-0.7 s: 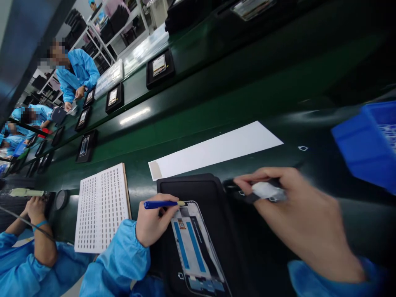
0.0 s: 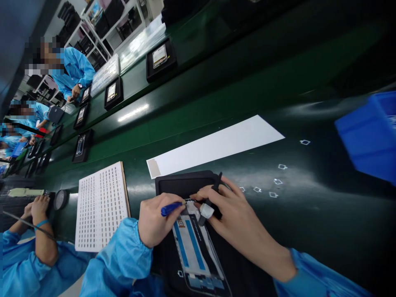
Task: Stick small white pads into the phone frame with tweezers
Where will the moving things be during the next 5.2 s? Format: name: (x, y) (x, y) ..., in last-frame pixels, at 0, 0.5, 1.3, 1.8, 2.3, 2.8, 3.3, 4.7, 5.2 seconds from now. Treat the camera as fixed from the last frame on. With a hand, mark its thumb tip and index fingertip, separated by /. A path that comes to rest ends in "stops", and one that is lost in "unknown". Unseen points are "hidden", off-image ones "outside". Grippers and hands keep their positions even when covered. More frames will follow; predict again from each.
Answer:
blue pen-shaped pick tool: (172, 208) (147, 193) (179, 226) (165, 180) (166, 181) (146, 173) (182, 187) (192, 192) (169, 246)
black tweezers with white wrap: (209, 208) (208, 207) (265, 196) (167, 151) (166, 151) (217, 184) (215, 193) (211, 200) (250, 200)
small white pad: hidden hidden hidden hidden hidden (182, 196) (183, 203) (184, 205) hidden
left hand: (183, 205)/(184, 202) (163, 194)/(166, 195) (167, 200)/(176, 192) (152, 180)/(162, 170) (152, 181)/(163, 170) (150, 174)/(155, 167) (181, 195)/(180, 199) (186, 198)/(183, 195) (161, 243)/(160, 229)
right hand: (207, 201)/(196, 200) (202, 201)/(195, 201) (227, 182)/(213, 172) (159, 153)/(161, 157) (159, 153)/(163, 156) (187, 180)/(202, 184) (192, 192)/(202, 198) (191, 198)/(201, 204) (231, 189)/(217, 188)

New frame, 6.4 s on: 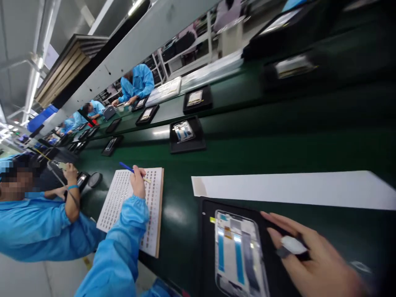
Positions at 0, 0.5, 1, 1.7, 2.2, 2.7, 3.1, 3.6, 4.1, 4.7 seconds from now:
blue pen-shaped pick tool: (133, 172) (126, 183) (135, 188) (197, 238) (196, 205) (202, 207) (208, 218) (210, 220) (224, 231) (238, 261)
black tweezers with white wrap: hidden hidden (277, 249) (270, 240) (317, 249) (284, 234) (267, 245) stops
black tray with phone frame: (268, 277) (246, 258) stops
left hand: (133, 164)/(143, 173) (136, 184)/(133, 182) (148, 188)/(143, 188) (224, 230)/(219, 230) (216, 211)/(203, 207) (224, 215)/(219, 211) (224, 225)/(223, 222) (226, 226)/(225, 223) (238, 234)/(236, 233) (217, 236)/(231, 233)

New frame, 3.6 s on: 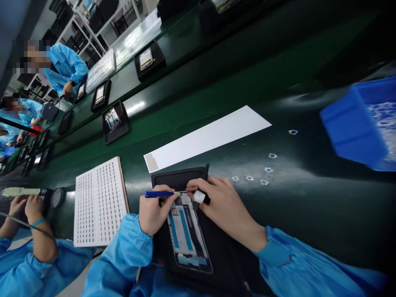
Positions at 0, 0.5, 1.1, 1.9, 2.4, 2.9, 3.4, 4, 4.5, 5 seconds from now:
blue pen-shaped pick tool: (161, 194) (172, 199) (187, 216) (194, 222) (166, 180) (167, 180) (158, 177) (185, 179) stops
black tweezers with white wrap: (200, 195) (200, 195) (202, 195) (304, 168) (177, 148) (168, 150) (211, 182) (209, 192) stops
left hand: (173, 194)/(172, 191) (181, 196)/(181, 195) (171, 204)/(179, 196) (175, 203)/(181, 195) (162, 181)/(159, 167) (164, 182)/(161, 168) (158, 176)/(161, 171) (179, 188)/(177, 192) stops
right hand: (197, 192)/(188, 190) (199, 192)/(188, 190) (195, 191)/(188, 190) (270, 162)/(258, 151) (161, 152)/(168, 153) (158, 153)/(164, 154) (188, 178)/(201, 190) (188, 189)/(198, 196) stops

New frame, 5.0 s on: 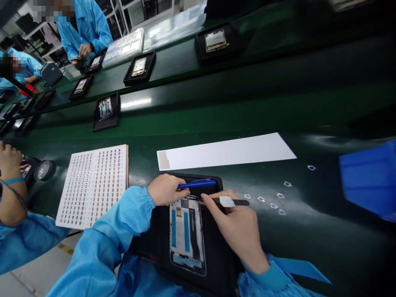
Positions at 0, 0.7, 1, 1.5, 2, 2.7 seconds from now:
blue pen-shaped pick tool: (196, 184) (200, 188) (200, 188) (200, 187) (186, 185) hidden
black tweezers with white wrap: (225, 201) (226, 203) (229, 205) (224, 206) (240, 214) (299, 213)
right hand: (205, 194)/(206, 203) (203, 195)/(207, 202) (207, 196)/(210, 205) (205, 197)/(208, 204) (216, 199)/(218, 206) (293, 196)/(260, 179)

